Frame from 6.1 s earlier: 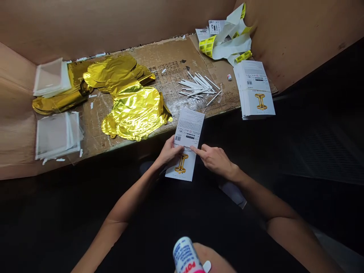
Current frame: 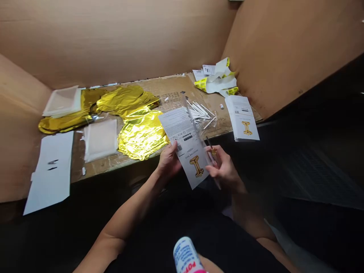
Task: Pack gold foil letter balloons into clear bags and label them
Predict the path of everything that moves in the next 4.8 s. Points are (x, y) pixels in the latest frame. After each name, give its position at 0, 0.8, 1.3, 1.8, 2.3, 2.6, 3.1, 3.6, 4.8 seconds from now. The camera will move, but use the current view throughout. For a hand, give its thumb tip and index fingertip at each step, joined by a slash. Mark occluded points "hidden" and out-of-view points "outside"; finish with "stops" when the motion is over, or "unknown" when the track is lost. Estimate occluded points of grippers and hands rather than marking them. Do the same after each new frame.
stack of printed label cards: (187, 146) (189, 108) (208, 88) (199, 101) (186, 141) (176, 164) (173, 152) (182, 160) (154, 159)
thin metal pick with yellow handle: (212, 149) hidden hidden hidden hidden (202, 132) (183, 145) (190, 160) hidden
left hand: (178, 140)/(185, 136) (193, 122)/(187, 75) unknown
right hand: (198, 169)/(203, 153) (188, 147)/(191, 129) (200, 124)/(202, 124) (196, 123)/(195, 117) (198, 140)/(197, 141) (191, 142)/(187, 141) (187, 147)/(185, 144) (196, 166)/(192, 161) unknown

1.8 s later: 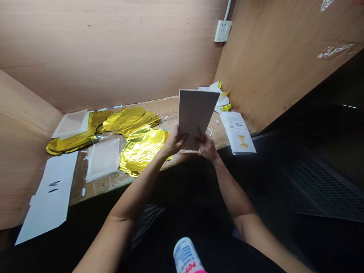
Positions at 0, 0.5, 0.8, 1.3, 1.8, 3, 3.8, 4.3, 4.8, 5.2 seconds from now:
stack of printed label cards: (196, 120) (187, 156) (178, 179) (176, 166) (184, 174) (162, 170) hidden hidden hidden (55, 196)
stack of printed label cards: (238, 133) (238, 133) (238, 133) (238, 133) (238, 133) (238, 133) (237, 131) (237, 131) (269, 110) (220, 171)
thin metal pick with yellow handle: hidden hidden (200, 148) (183, 161) (191, 176) hidden (248, 133) (255, 120) (264, 101) (225, 158)
left hand: (190, 136)/(185, 125) (180, 164)/(179, 151) (180, 176)/(186, 178) (171, 176)/(169, 164) (177, 185)/(180, 173) (139, 192)/(138, 174) unknown
right hand: (194, 139)/(194, 134) (197, 156)/(196, 157) (190, 158)/(187, 157) (187, 163)/(185, 160) (196, 182)/(193, 176) unknown

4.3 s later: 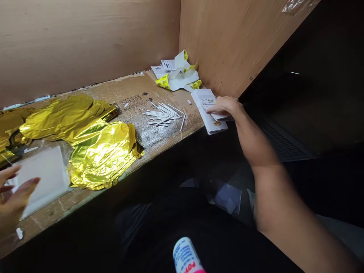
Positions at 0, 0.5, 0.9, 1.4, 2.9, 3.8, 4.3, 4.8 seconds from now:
stack of printed label cards: (209, 110) (238, 83) (196, 161) (128, 176) (145, 179) (147, 183) (145, 174) (162, 179)
thin metal pick with yellow handle: (225, 96) (233, 73) (198, 146) (160, 176) (156, 173) (159, 182) (160, 178) hidden
right hand: (207, 112)/(218, 104) (252, 50)/(257, 83) (194, 170)/(194, 153) (159, 202)/(162, 179) (167, 173)/(169, 172) (174, 182)/(172, 180) (172, 178)/(171, 175) (174, 184)/(175, 183)

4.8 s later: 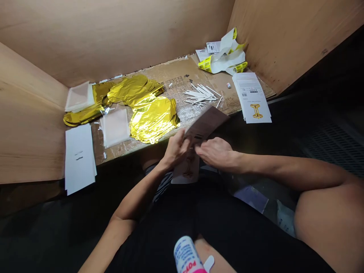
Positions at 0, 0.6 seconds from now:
right hand: (204, 151)/(204, 153) (201, 144)/(202, 145)

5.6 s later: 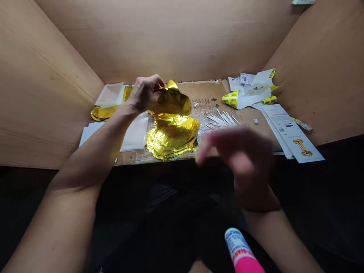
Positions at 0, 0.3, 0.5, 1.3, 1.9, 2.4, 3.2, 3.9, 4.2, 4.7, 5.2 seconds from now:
gold foil letter balloon: (169, 100) (171, 109) (168, 116) (167, 103) (172, 146) (172, 146) (158, 151) (174, 169) (168, 161) (165, 172) (152, 162)
left hand: (164, 92)/(163, 88) (168, 103)/(164, 99) (159, 103)/(154, 106) (153, 87)/(151, 88) (165, 164)/(171, 163) (163, 148)/(162, 149) (153, 161)/(156, 158) (161, 164)/(165, 162) (165, 163)/(164, 149) (158, 170)/(159, 172) (107, 159)/(82, 148)

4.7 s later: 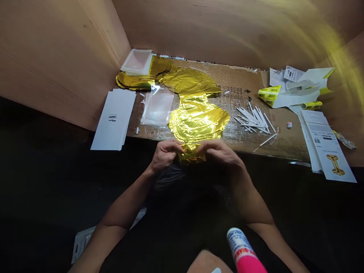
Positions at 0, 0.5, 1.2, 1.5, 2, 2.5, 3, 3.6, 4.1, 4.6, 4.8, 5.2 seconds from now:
gold foil letter balloon: (191, 154) (176, 142) (186, 138) (181, 144) (179, 146) (167, 139) (199, 154) hidden hidden hidden hidden hidden
single printed label card: (113, 118) (113, 118) (125, 121) (122, 118) (121, 120) (150, 111) (193, 132) (214, 158) (225, 147) (217, 141) (216, 142) (208, 147)
white plastic straw: (268, 140) (268, 140) (268, 140) (268, 140) (268, 140) (268, 140) (268, 140) (268, 140) (268, 140) (275, 146) (238, 150) hidden
left hand: (183, 151)/(184, 153) (130, 129)/(107, 112) (122, 127)/(111, 123) (108, 124)/(112, 129) (104, 125)/(110, 129) unknown
right hand: (200, 149)/(198, 151) (178, 141)/(180, 145) (188, 135)/(192, 137) (183, 141)/(187, 142) (182, 142)/(186, 144) (171, 135)/(175, 137) (202, 139)/(199, 141) (217, 146)/(213, 152) (231, 138)/(223, 143) (266, 150)/(264, 154) (238, 154)/(239, 161) (218, 142)/(213, 145)

